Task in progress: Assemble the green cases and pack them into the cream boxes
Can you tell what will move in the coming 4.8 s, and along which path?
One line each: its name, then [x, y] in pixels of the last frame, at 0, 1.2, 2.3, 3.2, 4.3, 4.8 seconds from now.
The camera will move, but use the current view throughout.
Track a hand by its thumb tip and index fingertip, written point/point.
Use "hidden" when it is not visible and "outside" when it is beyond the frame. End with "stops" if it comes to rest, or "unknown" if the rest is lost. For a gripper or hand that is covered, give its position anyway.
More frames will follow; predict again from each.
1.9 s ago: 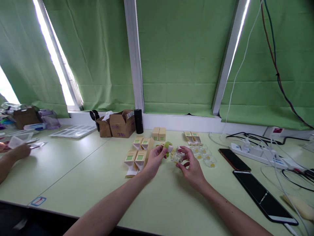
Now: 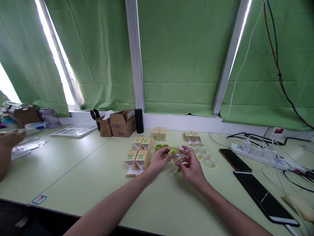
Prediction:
green case lid: [174, 151] [175, 154] [177, 152] [180, 152] [177, 156] [176, 163]
clear plastic case base: [179, 158] [179, 159] [178, 156] [180, 156] [177, 159] [176, 169]
left hand: [175, 154]/[176, 151] [169, 150]/[171, 147] [175, 161]/[173, 148] [174, 156]/[172, 148] [176, 164]/[176, 151] [177, 172]/[180, 160]
right hand: [176, 160]/[182, 148] [176, 161]/[181, 148] [183, 154]/[181, 147] [186, 153]/[184, 147] [179, 160]/[183, 147] [198, 142]/[193, 141]

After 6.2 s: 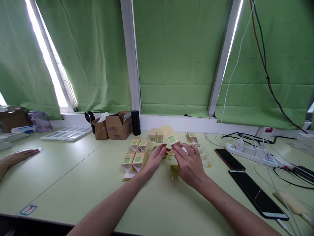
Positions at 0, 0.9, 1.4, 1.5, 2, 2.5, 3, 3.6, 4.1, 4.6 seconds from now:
cream box with green label: [170, 136] [175, 156] [175, 160] [175, 160] [171, 154] [170, 151] [172, 154] [174, 153] stops
left hand: [165, 147]/[168, 146] [172, 160]/[170, 149] [167, 161]/[169, 157] [167, 161]/[169, 157] [172, 162]/[169, 147] [167, 151]/[162, 141] [167, 151]/[164, 145] [171, 159]/[171, 149] stops
right hand: [180, 158]/[170, 149] [182, 161]/[178, 148] [184, 162]/[178, 158] [184, 162]/[178, 159] [183, 162]/[185, 147] [179, 163]/[178, 149] stops

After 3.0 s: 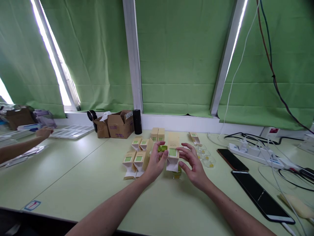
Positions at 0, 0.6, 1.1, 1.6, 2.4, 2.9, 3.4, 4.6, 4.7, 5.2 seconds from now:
left hand: [168, 150]/[165, 144] [172, 159]/[172, 148] [171, 156]/[172, 148] [172, 157]/[173, 149] [179, 170]/[175, 144] [175, 161]/[173, 145] [172, 157]/[171, 147] [172, 157]/[170, 148] [173, 160]/[171, 148] [175, 160]/[173, 149]

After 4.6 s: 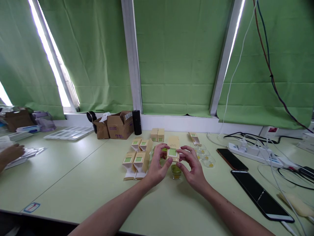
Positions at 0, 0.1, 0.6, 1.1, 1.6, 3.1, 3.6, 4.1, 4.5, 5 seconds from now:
green case lid: [176, 169] [176, 169] [176, 169] [176, 169] [176, 169] [176, 169] [186, 163] stops
clear plastic case base: [177, 177] [177, 177] [177, 177] [177, 177] [177, 177] [176, 176] [180, 172] [183, 169] stops
cream box with green label: [173, 151] [173, 151] [174, 151] [174, 151] [174, 151] [165, 147] [174, 164] stops
left hand: [172, 158]/[170, 149] [173, 160]/[171, 148] [174, 160]/[173, 150] [173, 159]/[173, 150] [173, 158]/[173, 151] [166, 151]/[161, 144] [170, 170]/[171, 159] [168, 159]/[169, 157] [169, 155]/[172, 154] [170, 156]/[171, 151]
right hand: [178, 161]/[176, 152] [179, 161]/[177, 151] [180, 159]/[178, 151] [180, 159]/[178, 151] [181, 158]/[177, 152] [177, 170]/[173, 163] [185, 167]/[183, 164] stops

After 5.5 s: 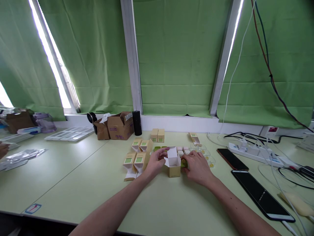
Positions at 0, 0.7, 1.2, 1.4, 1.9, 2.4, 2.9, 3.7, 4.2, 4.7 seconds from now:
green case lid: [184, 163] [187, 147] [180, 152] [180, 153] [177, 156] [176, 160] [174, 162] [174, 164] stops
clear plastic case base: [184, 170] [183, 150] [174, 154] [175, 155] [174, 161] [174, 165] hidden hidden hidden hidden
right hand: [185, 168]/[183, 163] [187, 151]/[187, 143] [181, 157]/[179, 148] [181, 157]/[178, 149] [179, 160]/[176, 155] [177, 166]/[176, 161] [178, 159]/[175, 162] [177, 160]/[174, 164] [178, 160]/[174, 164] [185, 153]/[182, 154]

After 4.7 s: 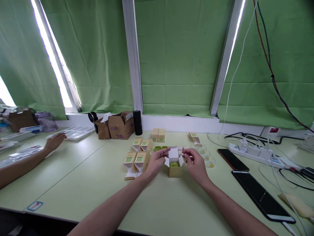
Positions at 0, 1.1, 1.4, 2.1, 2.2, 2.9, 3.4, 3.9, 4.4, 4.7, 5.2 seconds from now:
left hand: [165, 161]/[171, 149] [173, 161]/[171, 150] [173, 162]/[171, 151] [172, 162]/[170, 150] [172, 162]/[171, 150] [173, 162]/[171, 150] [173, 161]/[170, 152] [173, 162]/[173, 160] [168, 160]/[171, 156] [170, 162]/[173, 161] [170, 166]/[173, 166]
right hand: [185, 153]/[182, 154] [181, 154]/[182, 153] [181, 156]/[182, 153] [177, 158]/[179, 154] [177, 158]/[179, 154] [175, 161]/[177, 155] [175, 160]/[178, 155] [178, 159]/[179, 155] [179, 162]/[179, 162] [179, 163]/[179, 164] [180, 165]/[180, 167]

